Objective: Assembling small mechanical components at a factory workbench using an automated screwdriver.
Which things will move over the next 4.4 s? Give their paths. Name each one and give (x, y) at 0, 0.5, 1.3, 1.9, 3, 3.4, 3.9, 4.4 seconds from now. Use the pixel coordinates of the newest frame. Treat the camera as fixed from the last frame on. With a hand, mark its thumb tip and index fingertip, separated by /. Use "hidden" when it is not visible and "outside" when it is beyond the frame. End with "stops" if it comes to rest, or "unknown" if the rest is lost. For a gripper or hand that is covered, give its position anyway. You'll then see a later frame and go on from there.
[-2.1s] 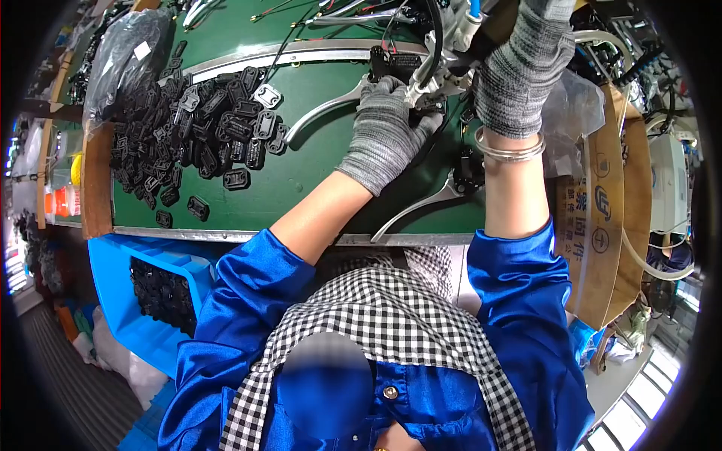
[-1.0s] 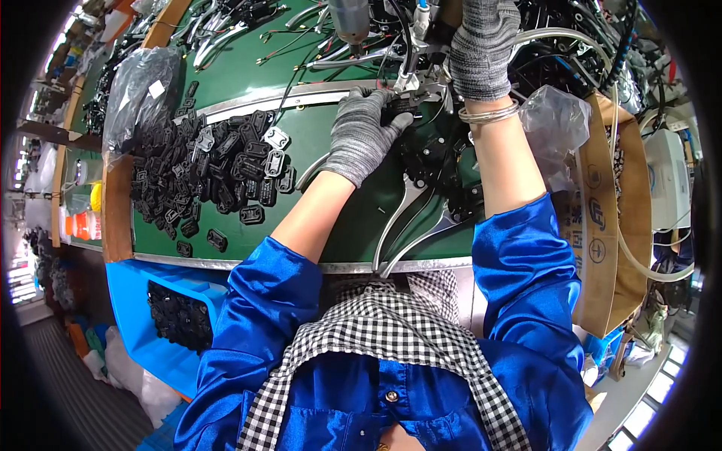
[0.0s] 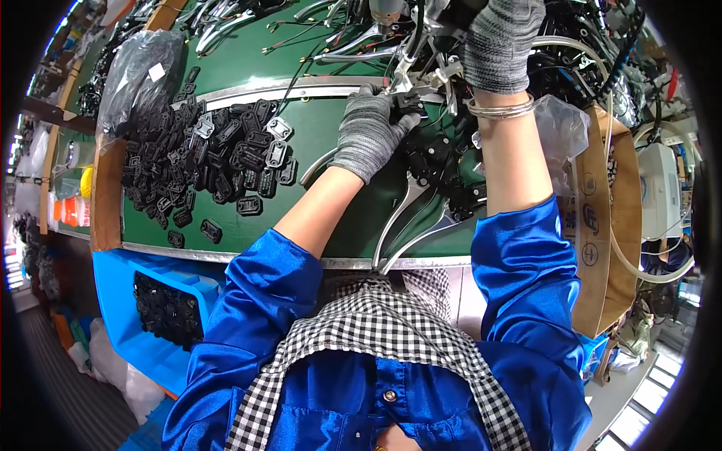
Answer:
yellow automatic screw-feeding screwdriver: (460, 16) (436, 22) hidden hidden hidden hidden hidden hidden
grey pneumatic screwdriver with orange hose: (386, 10) (386, 10) (386, 10) (386, 10) (492, 104) (485, 97) (484, 99) (474, 101)
black brake assembly with silver lever: (466, 197) (466, 197) (466, 197) (420, 183) (432, 180) stops
left hand: (414, 121)/(393, 95) (413, 120)/(392, 89) (417, 123)/(396, 82) (389, 170)/(375, 124) (430, 201)/(423, 164) (432, 200)/(424, 164) (434, 200)/(426, 166) (432, 199)/(421, 161)
right hand: outside outside (580, 4)/(569, 3) (447, 189)/(447, 158) (459, 121)/(470, 94) (453, 112)/(456, 105) (463, 129)/(450, 121) (452, 131)/(455, 106)

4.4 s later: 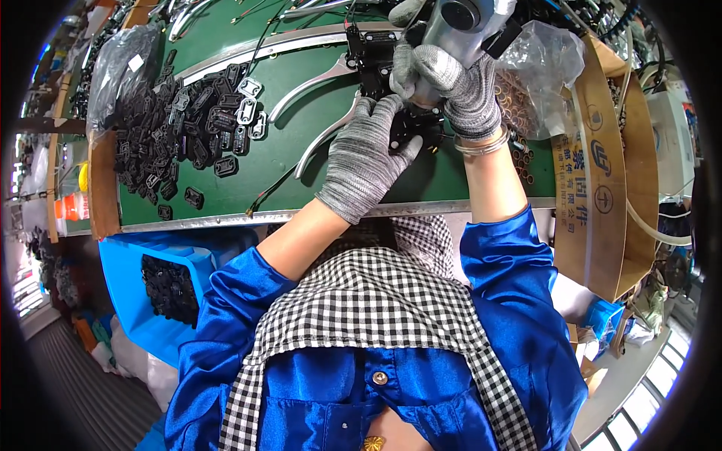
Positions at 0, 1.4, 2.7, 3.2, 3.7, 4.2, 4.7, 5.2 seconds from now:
grey pneumatic screwdriver with orange hose: (453, 36) outside stops
black brake assembly with silver lever: (378, 80) (402, 77) (82, 132) (102, 14) (418, 25) (356, 90) (403, 70) (416, 51)
black brake assembly with silver lever: (371, 46) (383, 49) (118, 68) outside (433, 43) (415, 80) (445, 51) (466, 32)
black brake assembly with silver lever: (417, 124) (412, 127) (100, 163) (199, 13) (351, 114) (356, 169) (387, 134) (425, 122)
silver bolt with copper washers: hidden hidden hidden hidden hidden hidden (630, 93) (606, 96)
left hand: (415, 139)/(398, 99) (361, 149)/(340, 66) (117, 247)/(132, 196) (205, 112)/(210, 41) (402, 122)/(414, 87) (361, 175)/(381, 138) (405, 145)/(425, 116) (420, 149)/(425, 126)
right hand: (405, 46)/(409, 23) (429, 146)/(439, 115) (446, 56)/(438, 49) (562, 183)/(571, 138) (600, 100)/(598, 94) (589, 87)/(587, 81) (633, 91)/(635, 83) (619, 110)/(612, 71)

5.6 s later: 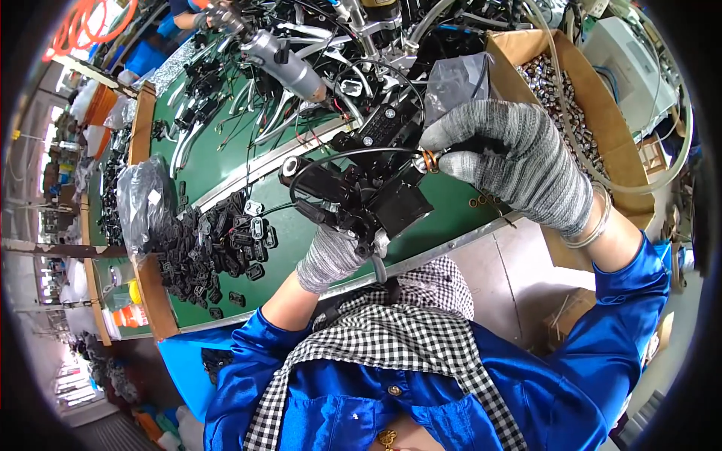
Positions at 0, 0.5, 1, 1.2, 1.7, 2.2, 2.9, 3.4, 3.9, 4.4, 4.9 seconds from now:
black brake assembly with silver lever: (322, 186) (324, 181) (318, 185) (324, 189) (331, 197) (323, 199) (321, 207) (325, 214) (336, 205) (308, 230) (297, 233)
black brake assembly with silver lever: (380, 130) (387, 127) (378, 129) (379, 131) (387, 141) (371, 136) (375, 154) (373, 158) (385, 147) (375, 178) (366, 185)
black brake assembly with silver lever: (390, 205) (393, 208) (396, 208) (400, 205) (399, 209) (380, 209) (391, 215) (392, 219) (406, 215) (387, 250) (380, 260)
silver bolt with copper washers: (430, 161) (442, 164) (439, 167) (440, 166) (445, 176) (445, 164) (425, 186) (426, 185) (452, 181) (431, 229) (419, 242)
silver bolt with copper washers: hidden hidden hidden hidden hidden hidden hidden (529, 53) (416, 112) (413, 134) (431, 133)
left hand: (383, 239)/(386, 227) (378, 231)/(379, 207) (376, 231)/(377, 198) (376, 229)/(376, 197) (379, 236)/(382, 204) (378, 221)/(378, 189) (381, 232)/(381, 203) (377, 237)/(379, 202) (375, 236)/(378, 205) (369, 262)/(380, 230) (361, 260)/(375, 233)
right hand: (448, 163)/(434, 141) (459, 168)/(445, 142) (451, 162)/(449, 148) (443, 162)/(447, 146) (457, 170)/(454, 156) (460, 161)/(476, 168) (533, 69)/(534, 71) (531, 59)/(531, 54) (441, 115)/(428, 94) (439, 142)/(425, 118) (456, 139)/(443, 112)

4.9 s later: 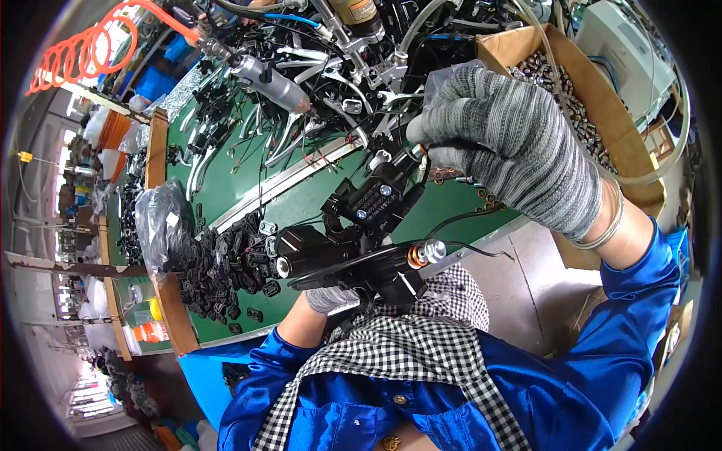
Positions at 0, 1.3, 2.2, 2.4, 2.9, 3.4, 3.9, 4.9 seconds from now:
black brake assembly with silver lever: (309, 250) (316, 263) (311, 264) (314, 265) (320, 257) (318, 255) (306, 244) (319, 241)
black brake assembly with silver lever: (372, 201) (382, 200) (376, 199) (377, 194) (382, 187) (372, 196) (371, 188) (362, 182)
black brake assembly with silver lever: (389, 273) (398, 273) (393, 270) (391, 264) (399, 255) (386, 258) (386, 257) (382, 241)
silver bolt with copper washers: (426, 254) (442, 254) (436, 251) (437, 247) (440, 238) (429, 247) (414, 240) (418, 213)
silver bolt with copper washers: (416, 150) (433, 147) (428, 147) (427, 146) (427, 140) (413, 157) (409, 145) (393, 141)
left hand: (371, 274)/(384, 247) (355, 255)/(363, 238) (341, 248)/(344, 220) (348, 238)/(356, 205) (350, 248)/(357, 227) (350, 245)/(351, 218) (339, 235)/(355, 214) (362, 247)/(363, 230)
right hand: (441, 154)/(425, 128) (440, 138)/(437, 127) (441, 144)/(438, 136) (434, 140)/(430, 130) (438, 142)/(418, 109) (463, 148)/(459, 132) (492, 57)/(507, 58) (526, 63)/(527, 58)

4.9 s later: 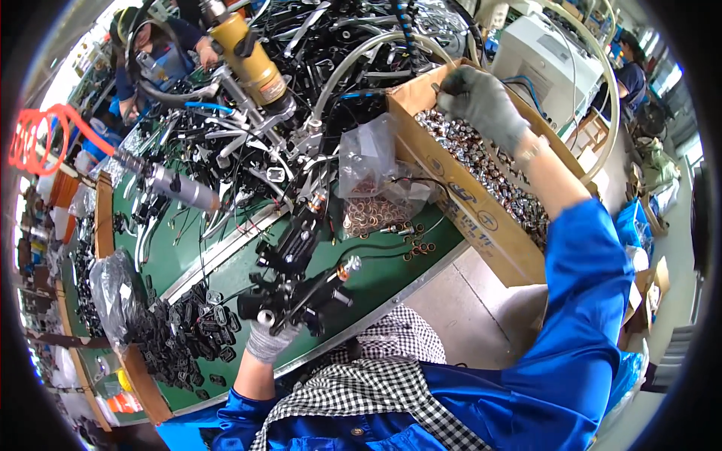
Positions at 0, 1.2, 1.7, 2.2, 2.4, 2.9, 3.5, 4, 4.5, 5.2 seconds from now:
black brake assembly with silver lever: (262, 304) (315, 238) (321, 235) (324, 235) (323, 233) (319, 231) (317, 237) (293, 243) (88, 229) (145, 202)
black brake assembly with silver lever: (293, 245) (303, 217) (307, 215) (307, 215) (304, 213) (298, 214) (293, 219) (262, 233) (78, 233) (164, 199)
black brake assembly with silver lever: (320, 297) (325, 280) (325, 282) (325, 282) (322, 281) (317, 278) (310, 287) (268, 308) (67, 263) (126, 202)
silver bolt with copper washers: (350, 266) (359, 236) (358, 241) (357, 240) hidden hidden hidden hidden hidden hidden
silver bolt with copper washers: (317, 202) hidden hidden hidden hidden hidden (300, 200) (263, 211) (81, 194) hidden
silver bolt with copper washers: (438, 89) (300, 254) (323, 243) (330, 238) (331, 235) (328, 230) (342, 224) (305, 245) hidden hidden
left hand: (303, 305)/(301, 289) (308, 298)/(287, 270) (308, 302)/(288, 274) (307, 297)/(287, 273) (303, 295)/(285, 273) (295, 294)/(279, 274) (293, 297)/(273, 275) (266, 309)/(245, 288) (116, 257)/(117, 263) (135, 208)/(126, 209)
right hand: (439, 104)/(441, 97) (314, 256)/(296, 238) (321, 237)/(324, 226) (319, 229)/(351, 224) (322, 225)/(352, 223) (339, 224)/(329, 207) (305, 231)/(334, 226) (248, 270)/(280, 236) (351, 312)/(355, 294) (343, 325)/(342, 310)

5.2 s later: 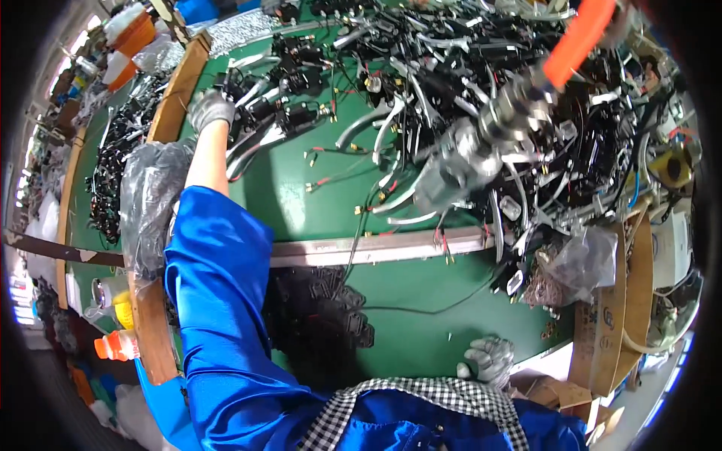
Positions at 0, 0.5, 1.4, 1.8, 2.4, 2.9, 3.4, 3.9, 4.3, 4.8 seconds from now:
black brake assembly with silver lever: (233, 88) (252, 87) (252, 87) (252, 87) hidden hidden hidden hidden hidden hidden
black brake assembly with silver lever: hidden hidden (479, 112) (450, 179) (398, 274) (375, 310) (403, 283) (443, 281) (459, 279) (463, 279)
black brake assembly with silver lever: hidden hidden (527, 119) (513, 241) (530, 349) (508, 347) (504, 344) (502, 340) stops
left hand: (237, 100)/(221, 95) (412, 104)/(417, 78) (474, 142)/(486, 100) (424, 172)/(421, 149) (398, 288)/(386, 266) (382, 323)/(365, 284) (411, 303)/(394, 271) (429, 289)/(419, 261) (424, 307)/(417, 287) (428, 306)/(425, 284)
right hand: (457, 368)/(469, 357) (505, 210)/(518, 182) (517, 118)/(530, 102) (494, 232)/(501, 211) (509, 343)/(517, 322) (499, 341)/(511, 318) (489, 342)/(497, 314) (500, 336)/(512, 308) (512, 311)/(520, 285) (511, 266)/(524, 252)

